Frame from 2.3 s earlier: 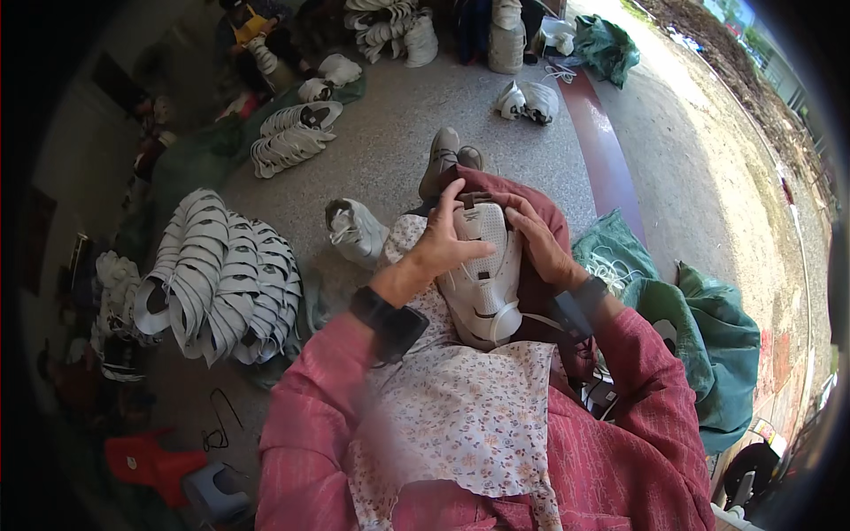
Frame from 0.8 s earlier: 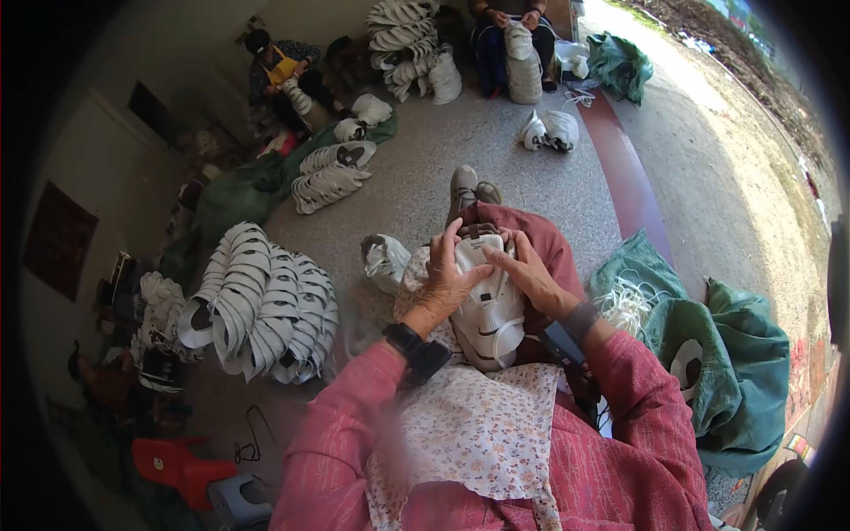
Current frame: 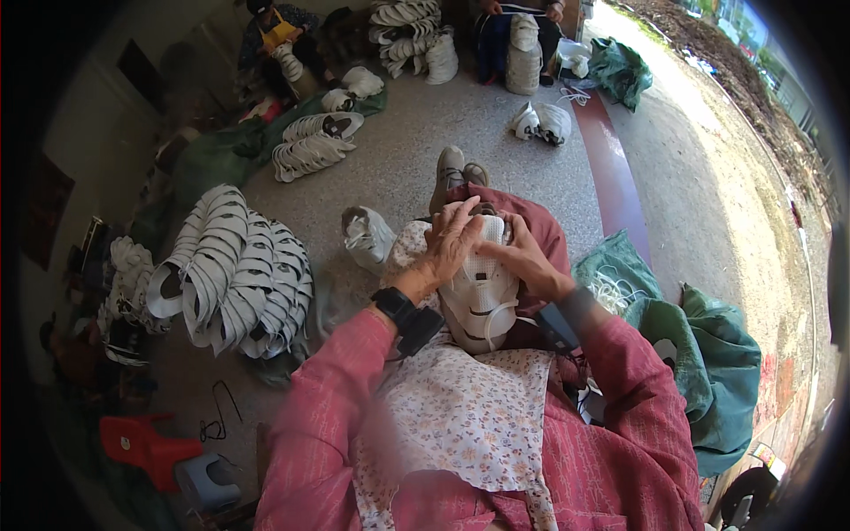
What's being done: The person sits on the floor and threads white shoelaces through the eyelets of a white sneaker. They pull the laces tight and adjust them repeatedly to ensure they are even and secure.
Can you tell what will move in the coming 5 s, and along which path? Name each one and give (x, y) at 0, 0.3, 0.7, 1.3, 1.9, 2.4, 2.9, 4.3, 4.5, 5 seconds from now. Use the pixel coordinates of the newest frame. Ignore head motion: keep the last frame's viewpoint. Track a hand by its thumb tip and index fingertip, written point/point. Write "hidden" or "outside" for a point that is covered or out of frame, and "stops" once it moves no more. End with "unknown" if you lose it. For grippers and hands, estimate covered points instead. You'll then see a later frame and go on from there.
white shoelace: (497, 313) (497, 313) (549, 301) (498, 235) (478, 316) (480, 340) (478, 338) stops
left hand: (478, 221)/(473, 201) (472, 272)/(470, 266) (511, 325)/(494, 323) (253, 263)/(267, 285) (207, 314)/(213, 306) (388, 226)/(396, 222) (477, 288)/(479, 272) (475, 288)/(473, 269) (477, 285)/(474, 267) (455, 279)/(452, 271)
right hand: (483, 242)/(497, 217) (549, 305)/(549, 291) (593, 310)/(585, 324) (687, 245)/(678, 235) (716, 295)/(715, 287) (652, 238)/(654, 219) (507, 284)/(505, 277) (505, 280)/(500, 271) (501, 280)/(493, 271) (498, 277)/(485, 266)

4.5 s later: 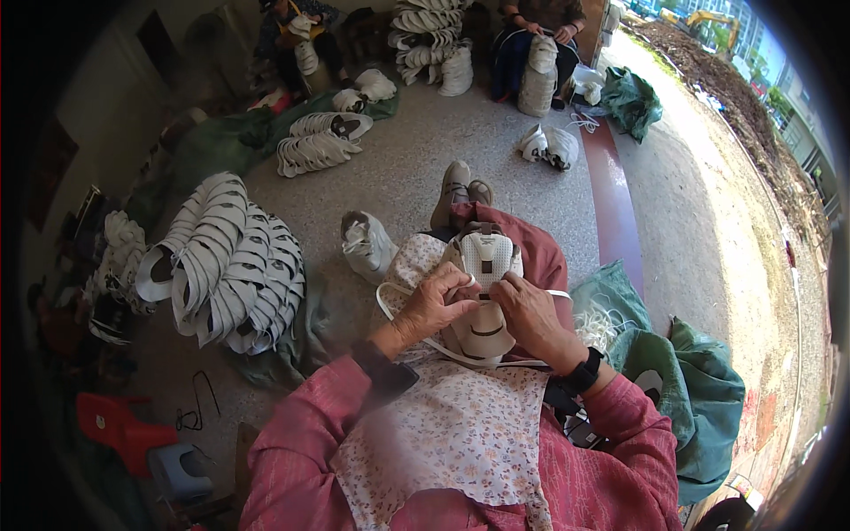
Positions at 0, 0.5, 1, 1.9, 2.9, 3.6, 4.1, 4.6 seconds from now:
white shoelace: (475, 362) (470, 361) (475, 296) (477, 296) (497, 299) (493, 298) (478, 296) (498, 302)
left hand: (478, 306)/(477, 288) (456, 297)/(454, 289) (288, 288)/(290, 288) (204, 346)/(201, 346) (480, 283)/(486, 275) (464, 302)/(452, 299) (435, 310)/(436, 304) (496, 289)/(497, 288)
right hand: (502, 303)/(495, 294) (499, 300)/(488, 287) (570, 338)/(569, 348) (714, 365)/(713, 352) (514, 308)/(513, 315) (513, 304)/(506, 316) (513, 305)/(508, 314) (505, 303)/(510, 310)

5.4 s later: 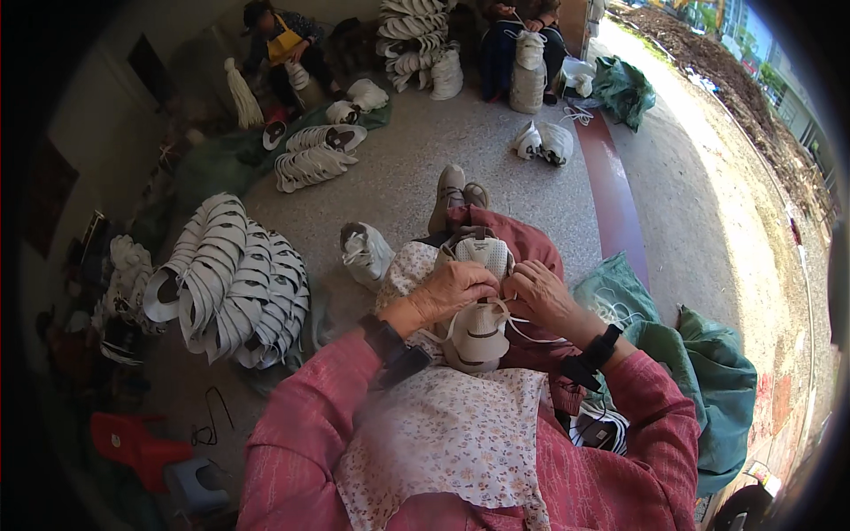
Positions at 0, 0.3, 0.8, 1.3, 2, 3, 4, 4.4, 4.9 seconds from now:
white shoelace: (494, 304) (494, 304) (472, 287) (460, 307) (502, 304) (471, 306) (461, 313) (498, 309) (483, 307)
left hand: (493, 295)/(496, 290) (495, 294)/(498, 287) (394, 232)/(396, 233) (429, 298)/(451, 291) (443, 304)/(447, 312) (460, 311)/(450, 321) (459, 308)/(457, 293) (467, 312)/(462, 294) (486, 287)/(480, 286)
right hand: (506, 308)/(509, 294) (506, 307)/(510, 294) (510, 306)/(507, 291) (482, 309)/(481, 293) (621, 270)/(614, 266) (483, 307)/(485, 299) (479, 305)/(469, 296) (496, 271)/(493, 263) (516, 291)/(518, 271)

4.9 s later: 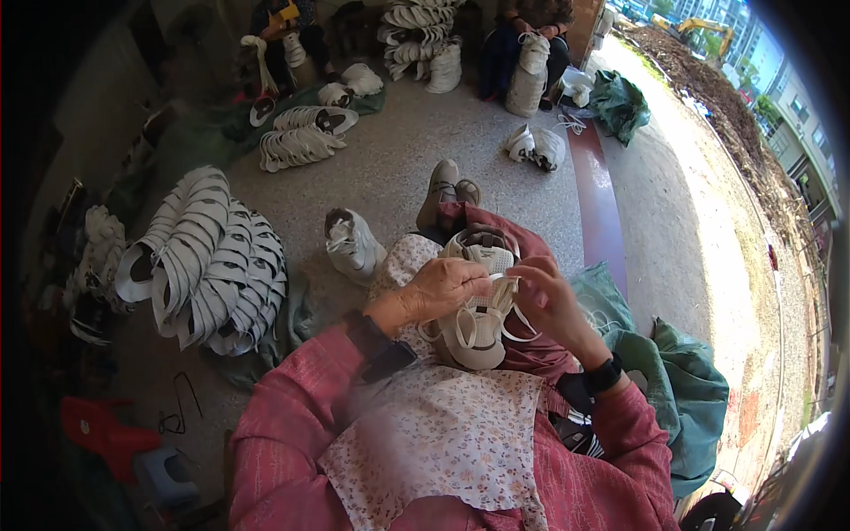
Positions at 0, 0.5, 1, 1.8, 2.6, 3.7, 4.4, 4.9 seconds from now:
white sneaker: (475, 304) (475, 306) (474, 304) (478, 292) (496, 300) (485, 303) stops
white shoelace: (483, 308) (492, 303) (483, 312) (485, 313) (532, 299) (510, 312) (511, 325) (498, 295)
left hand: (488, 289)/(481, 286) (483, 304)/(477, 299) (454, 278)/(464, 255) (471, 269)/(477, 247) (528, 301)/(524, 308) (497, 282)/(494, 296) (480, 113)/(500, 144) (495, 178)/(510, 206)
right hand: (517, 294)/(520, 274) (499, 310)/(506, 271) (505, 291)/(508, 257) (491, 281)/(499, 258) (546, 258)/(534, 259) (578, 187)/(561, 189) (612, 111)/(596, 105) (507, 188)/(493, 180)

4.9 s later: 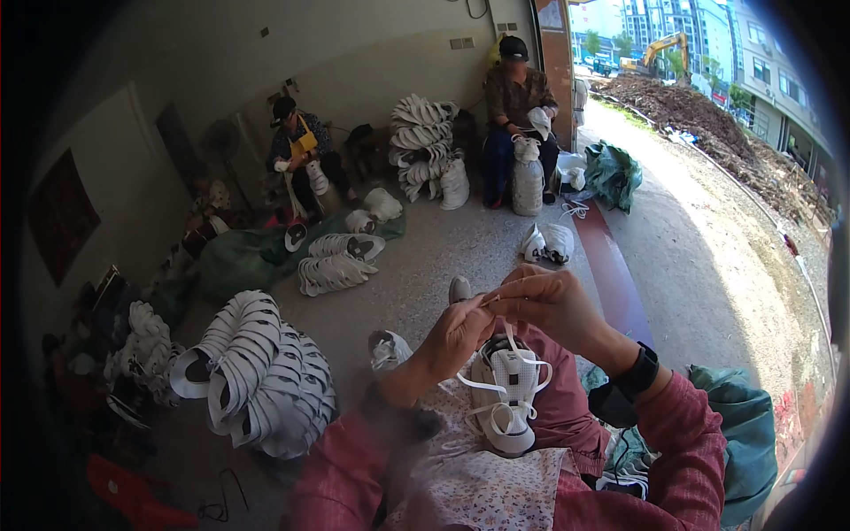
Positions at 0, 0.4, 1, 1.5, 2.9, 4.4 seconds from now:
white shoelace: (507, 382) (504, 383) (520, 344) (518, 318) (588, 294) (557, 262)
left hand: (492, 301)/(509, 317) (500, 320)/(509, 334) (519, 467)/(529, 450) (513, 379)/(520, 364) (494, 387)/(514, 361) (529, 412)/(530, 390)
right hand: (501, 306)/(491, 302) (494, 309)/(487, 308) (536, 184)/(537, 204) (500, 240)/(509, 251) (581, 224)/(576, 243) (797, 127)/(787, 133)

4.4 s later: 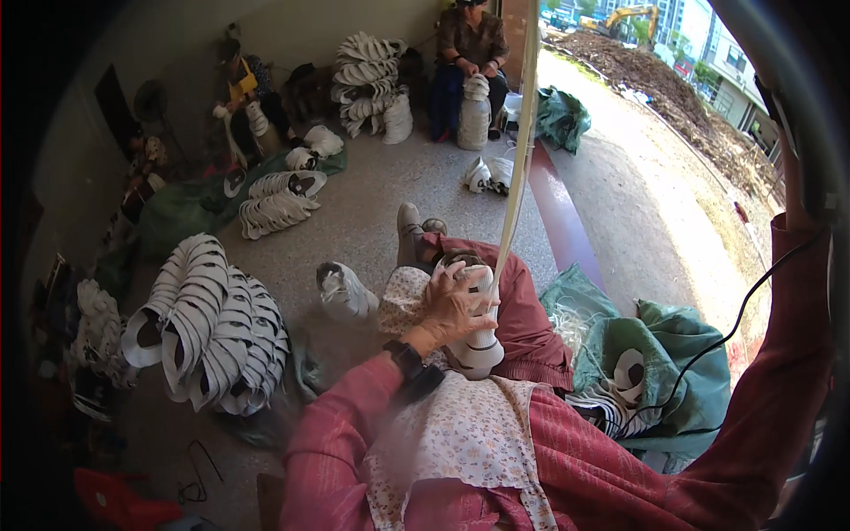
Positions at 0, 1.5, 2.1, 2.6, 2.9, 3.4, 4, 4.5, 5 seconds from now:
white shoelace: (519, 173) (541, 183) (465, 319) (475, 311) (483, 313) (488, 313) (484, 313) (492, 311) (491, 318)
left hand: (492, 328)/(492, 305) (488, 339)/(493, 319) (318, 290)/(330, 294) (443, 312)/(439, 305) (474, 314)/(468, 306) (485, 302)/(483, 294) (478, 305)/(476, 303) stops
right hand: (763, 91)/(753, 92) outside (665, 260)/(665, 263) (522, 284)/(518, 286) (502, 312)/(501, 309) (503, 301)/(504, 298) (475, 254)/(478, 252) (497, 273)/(496, 282) (498, 302)/(498, 305)

